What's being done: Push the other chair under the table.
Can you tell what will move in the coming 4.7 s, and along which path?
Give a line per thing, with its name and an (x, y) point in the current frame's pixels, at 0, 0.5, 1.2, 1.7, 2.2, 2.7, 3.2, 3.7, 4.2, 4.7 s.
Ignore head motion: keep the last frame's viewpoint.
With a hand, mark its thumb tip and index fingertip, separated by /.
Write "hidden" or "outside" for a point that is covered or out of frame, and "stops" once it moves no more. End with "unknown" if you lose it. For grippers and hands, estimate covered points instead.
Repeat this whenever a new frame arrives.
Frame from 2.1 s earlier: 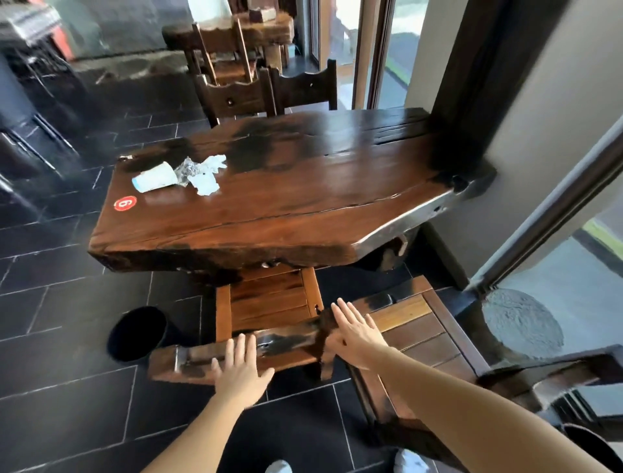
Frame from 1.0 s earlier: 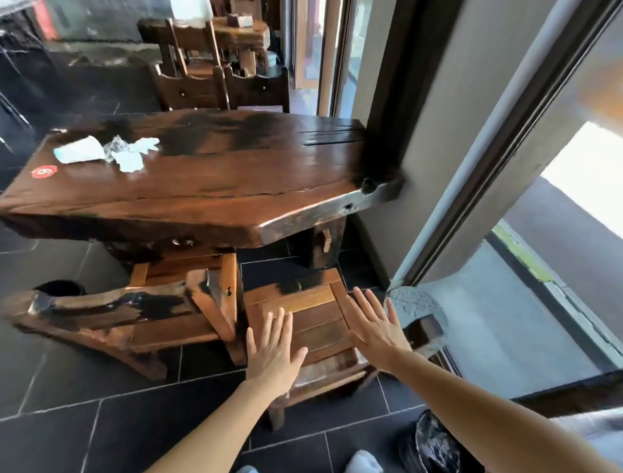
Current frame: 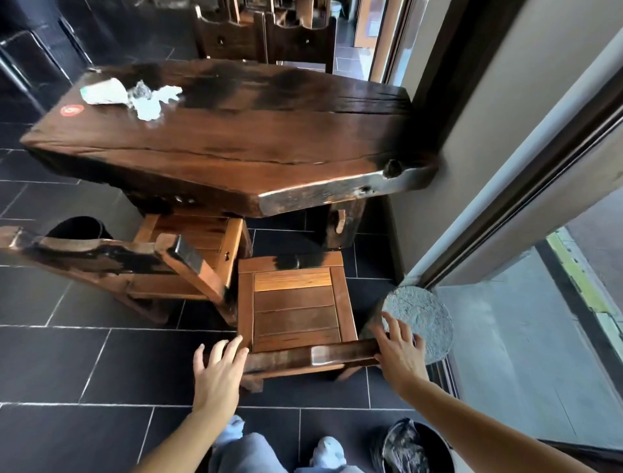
wooden chair: (297, 320) (293, 289) (293, 256) (290, 248) (286, 248) (279, 251) (276, 251) (274, 257) (259, 261) (259, 261)
left hand: (220, 404)/(238, 367) (230, 320)/(244, 293) (238, 264)/(246, 242) (240, 252)/(246, 231) (228, 254)/(243, 234) (212, 251)/(231, 231) (204, 253)/(209, 227) (200, 254)/(206, 234) (196, 249)/(205, 229) (85, 232)/(73, 216)
right hand: (385, 373)/(375, 330) (366, 312)/(358, 280) (359, 260)/(350, 239) (349, 252)/(344, 234) (354, 259)/(346, 236) (341, 265)/(336, 243) (287, 259)/(288, 232) (284, 263)/(261, 247) (231, 235)/(234, 237) (108, 211)/(101, 208)

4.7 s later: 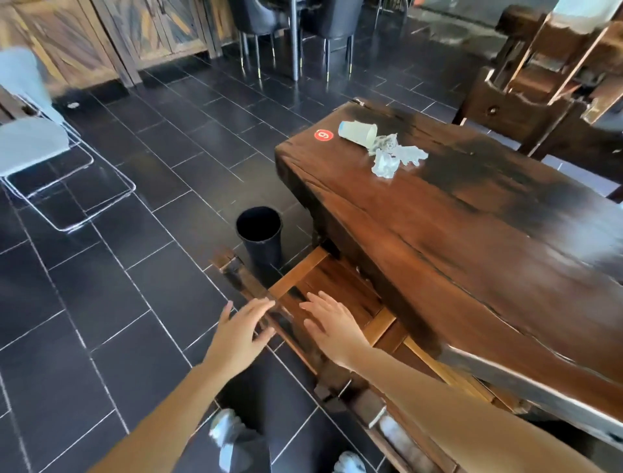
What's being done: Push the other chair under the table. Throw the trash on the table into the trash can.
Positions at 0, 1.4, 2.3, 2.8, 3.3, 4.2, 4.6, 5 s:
small crumpled white tissue: (386, 165) (386, 165) (386, 165) (386, 165) (386, 165) (372, 170) (368, 154) (352, 147)
clear plastic wrapper: (386, 143) (386, 143) (386, 143) (386, 143) (386, 143) (376, 144) (399, 126) (387, 111)
left hand: (274, 323)/(274, 295) (92, 77)/(80, 55) (253, 47)/(263, 32) (325, 57)/(341, 48) (361, 91)/(380, 91) (381, 133)/(386, 143) (401, 120)/(400, 121) (380, 109)/(383, 111)
right hand: (306, 317)/(300, 299) (114, 85)/(117, 67) (262, 58)/(276, 49) (331, 78)/(347, 76) (362, 116)/(377, 123) (360, 155)/(372, 163) (363, 143)/(367, 146) (347, 135)/(349, 140)

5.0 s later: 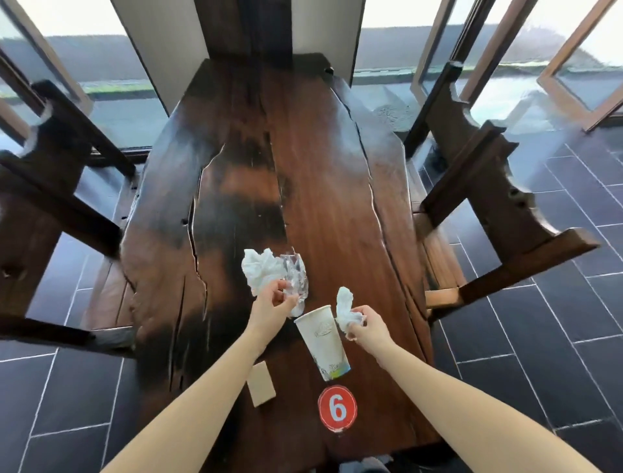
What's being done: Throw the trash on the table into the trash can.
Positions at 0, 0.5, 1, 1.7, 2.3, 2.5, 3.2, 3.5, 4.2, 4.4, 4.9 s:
white paper cup: (323, 342) (323, 342) (323, 342) (323, 342) (323, 342) (323, 342) (323, 342) (310, 348) (366, 360) (431, 382) (482, 446)
large crumpled white tissue: (261, 269) (261, 269) (261, 269) (261, 269) (261, 269) (261, 269) (261, 269) (265, 266) (320, 314) (390, 346) (484, 429)
small crumpled white tissue: (347, 309) (442, 332) (489, 417) (447, 429) (440, 427) (440, 427) hidden hidden hidden hidden hidden
clear plastic wrapper: (293, 280) (451, 320) (511, 408) (462, 419) (474, 404) hidden hidden hidden hidden hidden hidden
left hand: (296, 294)/(294, 287) (461, 357)/(443, 336) (500, 419)/(498, 414) (457, 427)/(434, 410) (480, 415)/(462, 393) (485, 401)/(469, 377) (332, 297)/(328, 278) (274, 287)/(271, 270) (323, 320)/(319, 311) (388, 348)/(389, 357) (488, 443)/(490, 437)
right hand: (348, 324)/(349, 317) (445, 344)/(430, 336) (503, 419)/(504, 413) (451, 442)/(445, 441) (478, 424)/(474, 416) (484, 396)/(479, 386) (324, 311)/(325, 298) (293, 335)/(307, 302) (375, 335)/(387, 322) (447, 364)/(461, 356) (515, 448)/(507, 454)

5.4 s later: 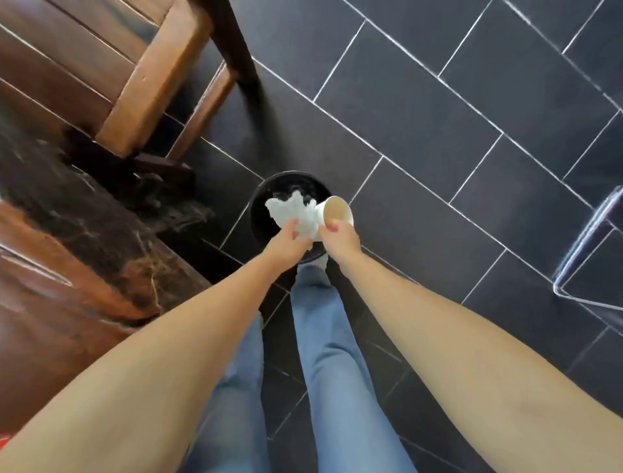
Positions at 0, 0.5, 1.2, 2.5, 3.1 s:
white paper cup: (331, 215) (305, 228) stops
large crumpled white tissue: (291, 213) (273, 210) hidden hidden hidden
small tan box: outside outside outside outside (199, 245)
left hand: (314, 235)/(300, 220) (307, 231)/(288, 204) (68, 234)/outside outside (176, 284)/(147, 233)
right hand: (323, 226)/(320, 236) (306, 232)/(309, 226) (74, 212)/(55, 176) outside (244, 223)/(210, 223)

